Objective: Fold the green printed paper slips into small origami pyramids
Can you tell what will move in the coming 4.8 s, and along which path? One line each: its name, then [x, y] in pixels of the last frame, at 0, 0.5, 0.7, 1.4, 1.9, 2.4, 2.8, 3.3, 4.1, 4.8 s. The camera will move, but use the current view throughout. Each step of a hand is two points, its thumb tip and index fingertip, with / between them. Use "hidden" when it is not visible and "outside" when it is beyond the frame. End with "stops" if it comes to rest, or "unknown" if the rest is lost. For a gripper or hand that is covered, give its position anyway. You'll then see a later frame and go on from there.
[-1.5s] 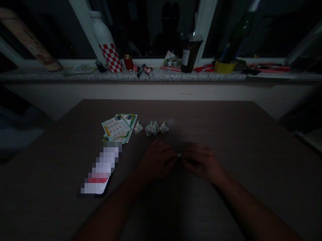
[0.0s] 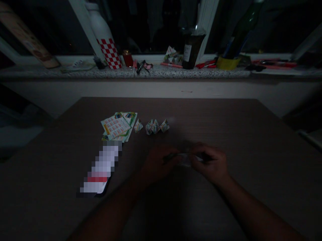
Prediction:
green and white printed paper slip: [184, 159] [179, 154] [178, 162] [178, 163] [182, 154] [181, 156] [183, 164] [177, 150] [183, 150] [184, 152]
left hand: [179, 158]/[180, 154] [173, 150]/[175, 151] [175, 155]/[176, 158] [176, 159]/[178, 145] [177, 170]/[184, 156] [169, 162]/[181, 151] [180, 168]/[187, 159] [178, 160]/[181, 154] [176, 154]/[170, 142] [176, 151]/[177, 148]
right hand: [191, 155]/[191, 156] [189, 151]/[190, 150] [186, 155]/[185, 149] [182, 159]/[182, 154] [186, 150]/[182, 148] [186, 150]/[183, 148] [188, 155]/[184, 154] [187, 162]/[185, 155] [190, 153]/[191, 158] [190, 153]/[192, 160]

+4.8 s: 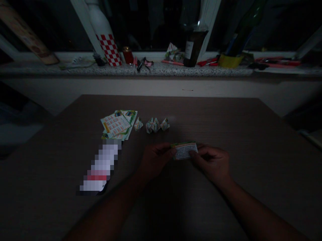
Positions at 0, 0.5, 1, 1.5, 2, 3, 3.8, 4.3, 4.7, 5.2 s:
left hand: [176, 150]/[178, 146] [176, 150]/[178, 147] [176, 150]/[178, 147] [175, 151]/[175, 153] [177, 151]/[178, 157] [179, 152]/[180, 158] [179, 155]/[181, 160] [176, 154]/[177, 159] [174, 153]/[173, 140] [176, 151]/[176, 150]
right hand: [191, 152]/[193, 159] [190, 153]/[193, 160] [190, 153]/[193, 160] [190, 153]/[192, 157] [183, 155]/[184, 158] [191, 152]/[192, 167] [197, 149]/[198, 165] [198, 149]/[197, 162] [193, 149]/[191, 148] [189, 153]/[188, 151]

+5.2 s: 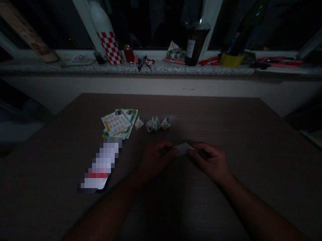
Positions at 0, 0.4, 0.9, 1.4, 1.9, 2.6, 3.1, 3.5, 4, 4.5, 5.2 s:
green and white printed paper slip: [183, 149] [184, 149] [178, 153] [181, 165] [184, 156] [186, 154] [190, 153] [184, 145] [184, 146] [182, 147] [184, 149]
left hand: [176, 150]/[177, 149] [177, 151]/[178, 150] [182, 163]/[181, 141] [180, 158]/[180, 159] [182, 158]/[183, 159] [178, 158]/[178, 158] [182, 160]/[182, 165] [173, 150]/[174, 154] [180, 155]/[178, 164] [181, 155]/[180, 167] [179, 151]/[178, 145]
right hand: [190, 152]/[188, 150] [192, 150]/[189, 148] [189, 152]/[186, 146] [185, 156]/[183, 156] [187, 155]/[189, 159] [186, 155]/[188, 156] [190, 156]/[189, 157] [202, 142]/[199, 139] [187, 154]/[188, 141] [192, 148]/[193, 135] [186, 154]/[185, 153]

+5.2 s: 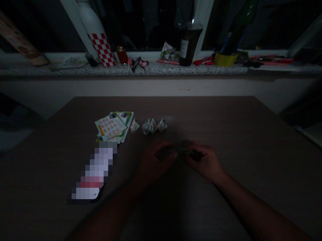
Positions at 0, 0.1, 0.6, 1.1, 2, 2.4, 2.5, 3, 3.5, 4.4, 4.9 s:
green and white printed paper slip: [182, 151] [182, 153] [178, 149] [173, 150] [176, 147] [178, 151] [180, 150] [180, 152] stops
left hand: [176, 154]/[175, 147] [176, 153]/[176, 151] [175, 152]/[173, 154] [177, 156]/[177, 151] [175, 152]/[173, 160] [179, 158]/[180, 159] [177, 156]/[178, 156] [168, 161]/[181, 158] [171, 165]/[180, 165] [174, 157]/[172, 159] [174, 154]/[172, 156]
right hand: [184, 157]/[183, 156] [184, 157]/[182, 156] [185, 152]/[185, 152] [182, 156]/[182, 160] [184, 153]/[183, 146] [183, 155]/[182, 153] [185, 152]/[184, 148] [186, 152]/[184, 140] [183, 157]/[180, 151] [185, 162]/[178, 155] [182, 161]/[178, 154]

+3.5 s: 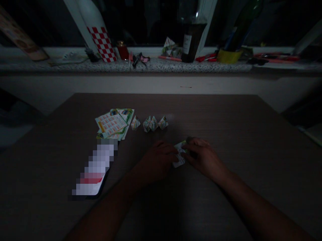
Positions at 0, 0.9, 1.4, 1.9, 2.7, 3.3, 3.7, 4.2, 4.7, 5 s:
left hand: [171, 162]/[180, 163] [175, 155]/[172, 157] [175, 152]/[173, 154] [174, 154]/[172, 156] [175, 152]/[171, 153] stops

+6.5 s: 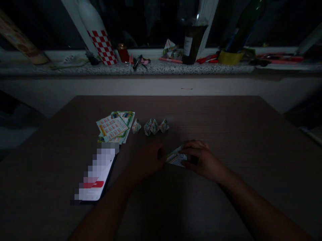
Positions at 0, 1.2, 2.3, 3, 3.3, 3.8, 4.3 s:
green and white printed paper slip: [177, 157] [178, 158] [182, 159] [185, 164] [184, 157] [178, 159] [176, 160]
left hand: [164, 157]/[164, 156] [176, 165]/[176, 153] [179, 161]/[179, 161] [180, 165]/[182, 165] [173, 159]/[174, 160] [171, 157]/[177, 155] [173, 171]/[176, 159]
right hand: [184, 162]/[179, 154] [184, 160]/[178, 150] [184, 161]/[183, 162] [188, 163]/[188, 166] [196, 157]/[196, 161] [190, 160]/[191, 160] [183, 170]/[178, 161]

